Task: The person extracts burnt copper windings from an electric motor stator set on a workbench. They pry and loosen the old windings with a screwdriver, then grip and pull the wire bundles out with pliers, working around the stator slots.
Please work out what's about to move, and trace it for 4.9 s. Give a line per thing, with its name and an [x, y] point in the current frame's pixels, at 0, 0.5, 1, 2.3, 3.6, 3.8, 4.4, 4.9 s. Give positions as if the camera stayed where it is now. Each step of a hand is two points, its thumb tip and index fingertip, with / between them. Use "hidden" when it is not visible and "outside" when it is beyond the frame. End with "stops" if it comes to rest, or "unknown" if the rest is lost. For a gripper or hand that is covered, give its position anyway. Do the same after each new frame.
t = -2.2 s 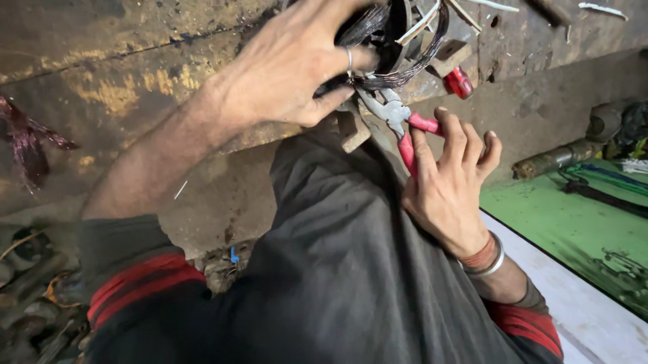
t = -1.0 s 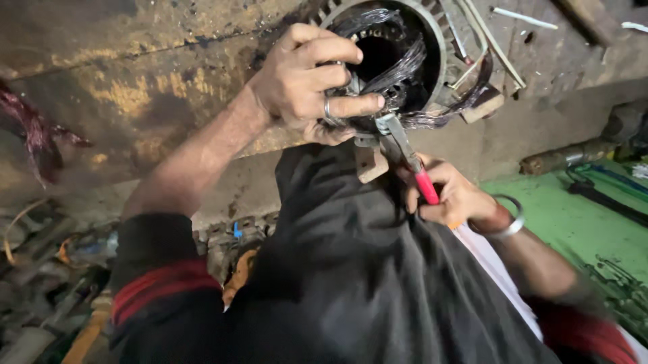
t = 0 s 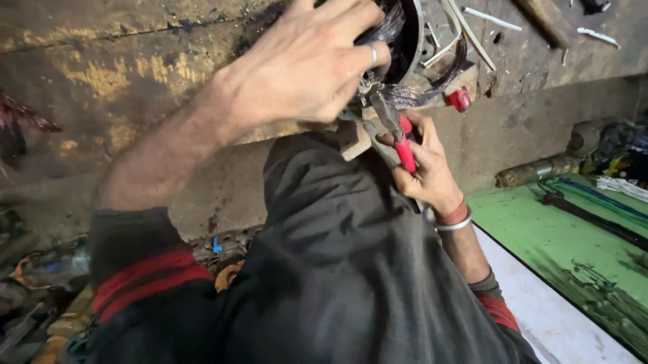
electric motor stator in finned housing: [380, 42] [368, 42] [376, 41] [387, 68] [377, 50] [364, 45] [348, 40] [348, 40]
red-handled pliers: [395, 131] [401, 140] [404, 155] [433, 139] [394, 152] [379, 133] [415, 134] [469, 93]
bundle of burnt copper wire: [433, 89] [437, 103] [451, 111] [444, 79] [452, 97] [466, 78] [441, 70] outside
left hand: [352, 78]/[375, 64] [336, 114]/[363, 71] [349, 115]/[380, 72] [348, 107]/[369, 70] [347, 103]/[377, 69] [345, 108]/[374, 49] [459, 105]/[434, 52] outside
right hand: [397, 168]/[385, 136] [418, 172]/[414, 142] [410, 206]/[415, 182] [437, 196]/[439, 149] [391, 193]/[391, 183] [382, 133]/[373, 138] [405, 159]/[403, 130] [472, 128]/[478, 89]

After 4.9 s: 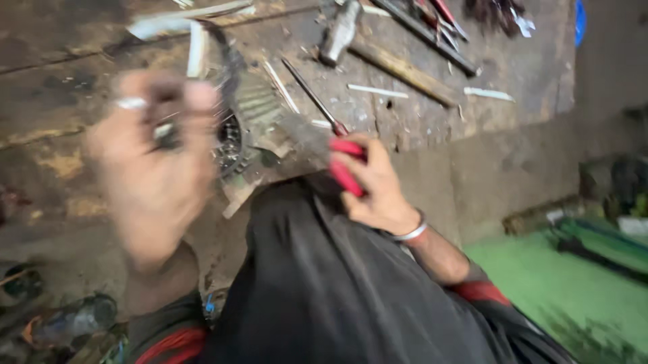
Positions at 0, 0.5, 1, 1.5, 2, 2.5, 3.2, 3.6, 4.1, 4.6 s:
red-handled pliers: [332, 157] [389, 113] stops
bundle of burnt copper wire: [218, 56] [354, 118] [368, 122] [399, 145] [417, 97] [489, 98] [561, 149] [537, 130] [526, 117] [550, 121]
white insulation strip: hidden [367, 175] [355, 170] [387, 166] [402, 106] [472, 133] stops
left hand: [217, 96]/[198, 104] [312, 87]/[365, 94] [354, 136]/[350, 99] [383, 178]/[385, 181] [391, 115]/[383, 102] [376, 57]/[389, 88] [473, 112]/[481, 111] [450, 99]/[452, 118] [442, 114]/[437, 123] [439, 107]/[438, 117]
right hand: [347, 184]/[338, 153] [418, 113]/[424, 97] [393, 104]/[397, 101] [418, 124]/[422, 119] [438, 90]/[437, 93] [524, 110]/[523, 100] [590, 150]/[550, 150] [558, 130]/[522, 136] [542, 122]/[511, 132] [572, 129]/[533, 128]

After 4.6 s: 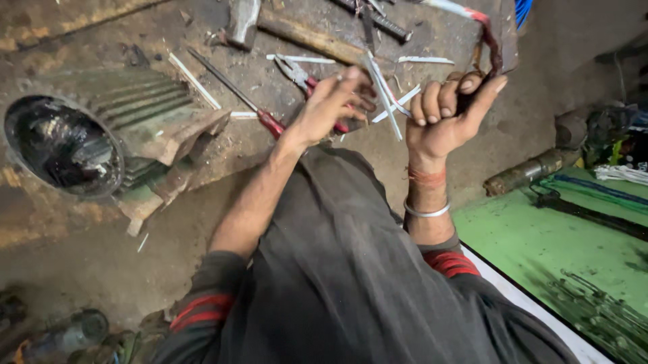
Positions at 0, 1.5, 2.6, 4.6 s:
electric motor stator in finned housing: [89, 136] [89, 136] [89, 136] [107, 137]
bundle of burnt copper wire: [481, 81] [425, 70] [332, 130] [311, 14]
left hand: [364, 79]/[369, 90] [382, 100]/[388, 118] [353, 89]/[362, 123] [104, 168]/[66, 146]
right hand: [505, 87]/[465, 91] [455, 58]/[436, 80] [388, 123]/[407, 138] outside

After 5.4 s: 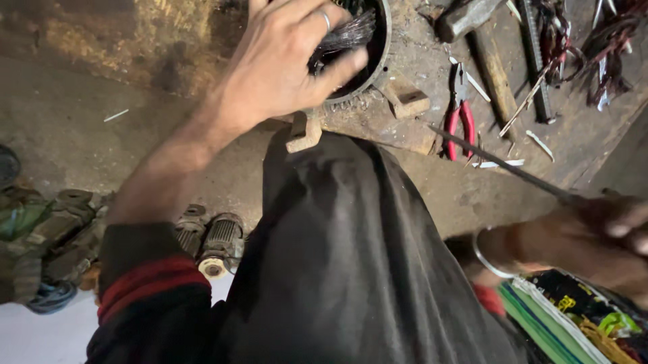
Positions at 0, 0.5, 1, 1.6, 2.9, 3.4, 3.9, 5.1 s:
electric motor stator in finned housing: [339, 45] [329, 40] [331, 33] [333, 35] [328, 32] [328, 32] [342, 33] [349, 40]
red-handled screwdriver: [552, 190] [520, 149] [471, 69] [458, 125] [528, 43] [490, 20] outside [315, 145]
left hand: [346, 62]/[339, 24] [354, 39]/[342, 31] [362, 37]/[342, 31] [360, 46]/[345, 36] [333, 54]/[331, 33] [337, 77]/[338, 32] [336, 85]/[348, 36] [359, 120]/[354, 14]
right hand: [631, 217]/[612, 224] outside/[641, 230] [614, 133]/[571, 83] [584, 339]/[586, 256] outside unknown

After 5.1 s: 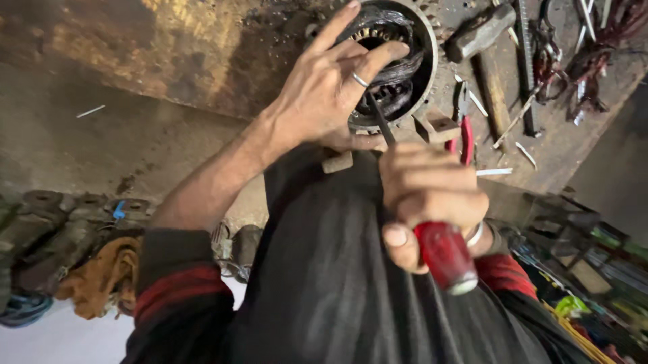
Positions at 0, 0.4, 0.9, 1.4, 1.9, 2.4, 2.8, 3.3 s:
electric motor stator in finned housing: [380, 63] [374, 67] [370, 69] [370, 73] [376, 74] [378, 71] [380, 81] [399, 83]
red-handled screwdriver: [410, 187] [495, 216] [485, 229] [453, 207] [418, 184] [417, 185] [408, 190] [391, 162]
left hand: [385, 137]/[395, 45] [374, 140]/[395, 48] [363, 137]/[358, 101] [363, 128]/[352, 97] [343, 119]/[360, 84] [328, 106]/[371, 85] [337, 125]/[335, 120] [357, 108]/[389, 88]
right hand: [389, 228]/[410, 218] [546, 312]/[537, 265] outside/[541, 299] [530, 327]/[502, 265] [451, 237]/[459, 218] [422, 210]/[442, 216] [414, 195]/[424, 195] [391, 183]/[404, 183]

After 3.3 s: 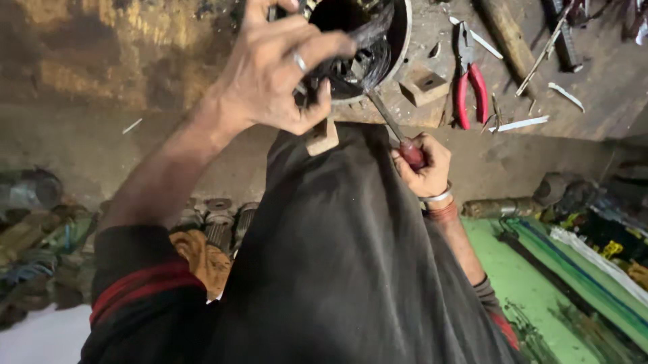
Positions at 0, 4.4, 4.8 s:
red-handled screwdriver: [395, 129] outside [512, 174]
left hand: [317, 80]/[340, 52] [326, 103]/outside [333, 113]/[292, 8]
right hand: [398, 152]/[412, 151] [335, 228]/[353, 224] [613, 269]/[577, 237]

